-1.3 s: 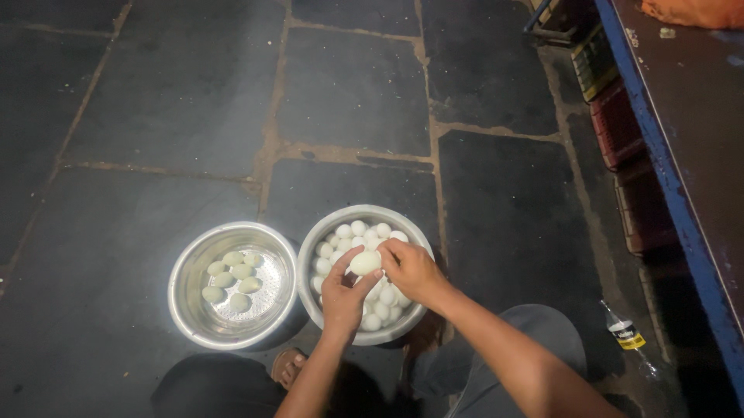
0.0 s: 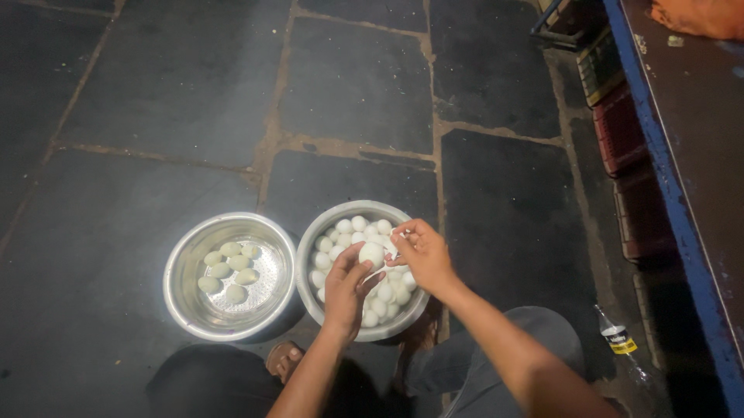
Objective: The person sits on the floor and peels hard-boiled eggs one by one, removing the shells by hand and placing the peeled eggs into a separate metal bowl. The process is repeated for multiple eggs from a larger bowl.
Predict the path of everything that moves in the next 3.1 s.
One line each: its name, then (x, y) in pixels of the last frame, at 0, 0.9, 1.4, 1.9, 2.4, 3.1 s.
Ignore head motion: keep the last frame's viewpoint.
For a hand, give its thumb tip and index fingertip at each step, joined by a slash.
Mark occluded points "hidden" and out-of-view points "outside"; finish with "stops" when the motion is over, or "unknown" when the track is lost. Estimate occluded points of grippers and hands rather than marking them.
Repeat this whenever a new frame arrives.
white hard-boiled egg: (371, 254) (369, 253) (374, 257) (372, 258) (373, 277) hidden
left hand: (367, 263)/(364, 243) (369, 262)/(363, 239) (370, 264)/(369, 241) (372, 263)/(373, 240) (360, 265)/(349, 252) (363, 303)/(362, 300)
right hand: (393, 236)/(392, 232) (381, 258)/(381, 246) (400, 236)/(400, 233) (391, 245)/(394, 240) (373, 257)/(365, 265) (386, 313)/(394, 296)

